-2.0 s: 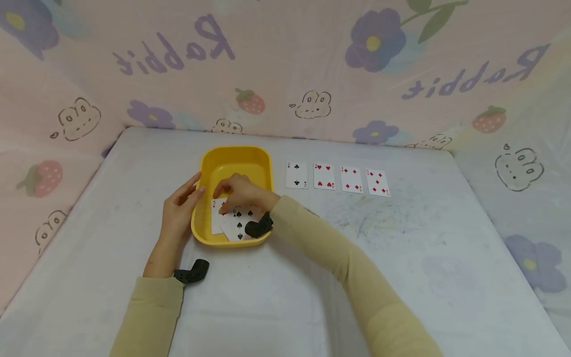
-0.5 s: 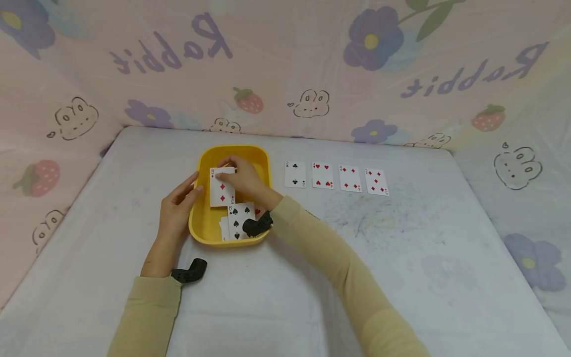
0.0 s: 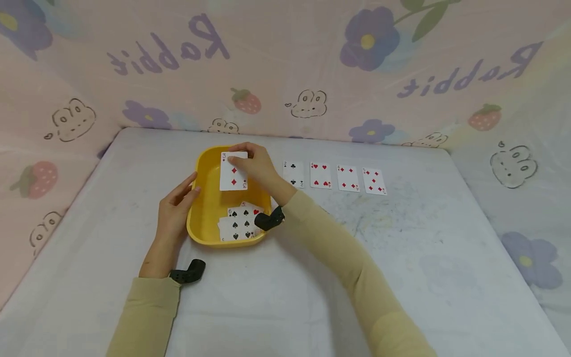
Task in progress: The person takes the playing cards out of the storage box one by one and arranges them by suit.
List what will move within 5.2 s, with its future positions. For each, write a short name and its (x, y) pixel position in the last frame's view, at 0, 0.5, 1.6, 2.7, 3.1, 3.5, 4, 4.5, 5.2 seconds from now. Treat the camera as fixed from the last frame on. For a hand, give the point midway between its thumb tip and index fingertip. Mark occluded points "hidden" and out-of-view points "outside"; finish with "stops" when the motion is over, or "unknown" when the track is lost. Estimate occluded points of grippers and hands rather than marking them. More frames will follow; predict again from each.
three of diamonds card: (234, 172) (272, 163) (348, 170) (395, 180) (402, 182) stops
right hand: (230, 154) (269, 145) (345, 154) (396, 165) (404, 166) (404, 172) (393, 159) (351, 153) (289, 159)

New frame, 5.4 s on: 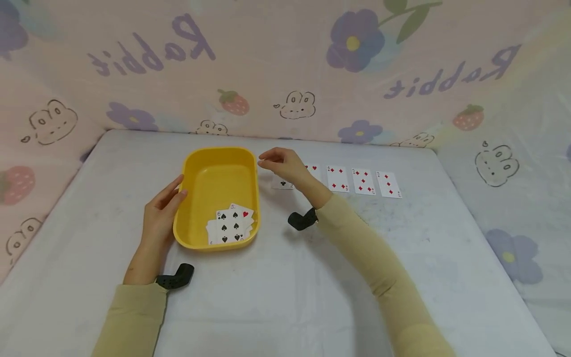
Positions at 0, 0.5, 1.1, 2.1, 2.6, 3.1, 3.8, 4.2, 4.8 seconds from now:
six of spades card: (230, 226) (230, 226) (230, 226) (228, 223) (227, 199) (259, 183) (282, 199) (282, 203) (282, 204)
right hand: (261, 161) (224, 174) (213, 200) (215, 214) (215, 182) (252, 163) (279, 183) (278, 191) (278, 194)

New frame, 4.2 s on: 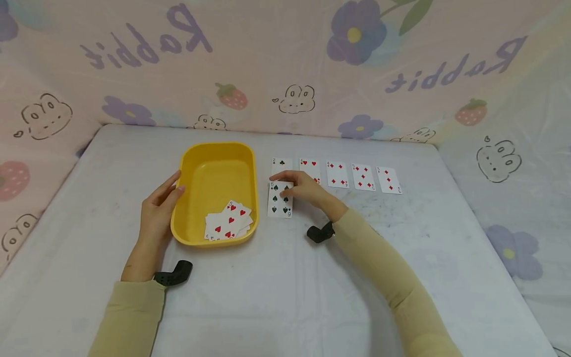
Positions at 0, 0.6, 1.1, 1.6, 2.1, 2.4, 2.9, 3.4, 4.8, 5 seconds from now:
five of hearts card: (230, 220) (230, 220) (230, 220) (230, 220) (230, 220) (230, 220) (222, 222) (214, 225) stops
right hand: (277, 187) (277, 191) (277, 192) (266, 168) (227, 177) (219, 193) (219, 203) (214, 212) (206, 210) (204, 204)

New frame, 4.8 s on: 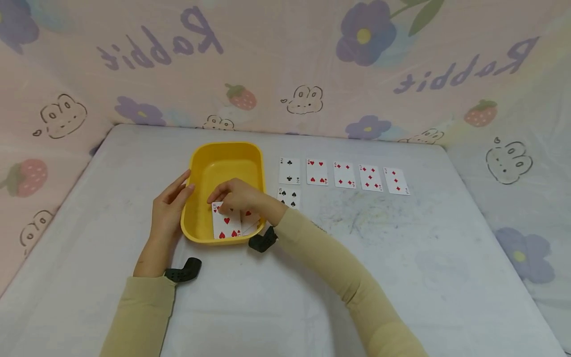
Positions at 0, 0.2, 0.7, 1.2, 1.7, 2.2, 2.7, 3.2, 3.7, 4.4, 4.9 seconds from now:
five of hearts card: (227, 220) (224, 218) (229, 199) (282, 186) (315, 197) (319, 205) stops
three of hearts card: (249, 219) (249, 219) (249, 219) (249, 219) (249, 219) (249, 219) (249, 219) (249, 219) (249, 219) (233, 217) (234, 221)
right hand: (215, 209) (213, 203) (224, 178) (279, 166) (313, 179) (315, 190) (314, 187) (279, 163) (225, 168) (217, 213) (225, 221)

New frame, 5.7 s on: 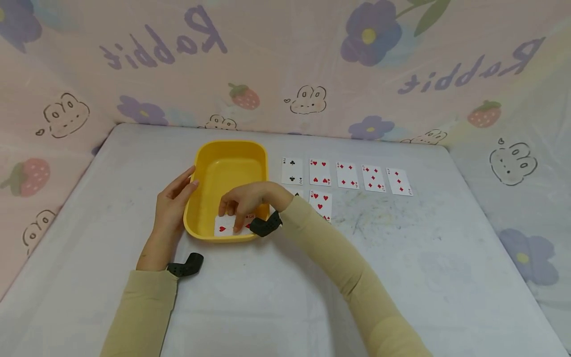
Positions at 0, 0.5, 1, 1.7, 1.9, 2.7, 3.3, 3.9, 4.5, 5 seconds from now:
three of hearts card: (236, 227) (237, 227) (237, 216) (226, 189) (234, 183) (293, 185) (328, 194) (348, 203) (349, 207) (348, 208)
right hand: (227, 225) (225, 228) (221, 209) (225, 170) (235, 164) (297, 167) (332, 178) (352, 187) (352, 198) (348, 194)

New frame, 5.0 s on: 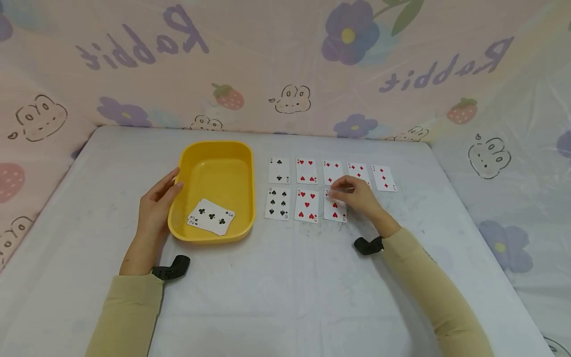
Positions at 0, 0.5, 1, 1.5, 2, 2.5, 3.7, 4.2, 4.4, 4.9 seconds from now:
three of clubs card: (212, 216) (212, 216) (212, 216) (212, 216) (212, 216) (211, 214) (207, 184) (243, 178) (262, 179) (304, 185)
right hand: (334, 192) (303, 181) (254, 166) (210, 171) (194, 197) (199, 211) (203, 169) (240, 162) (260, 162) (305, 169)

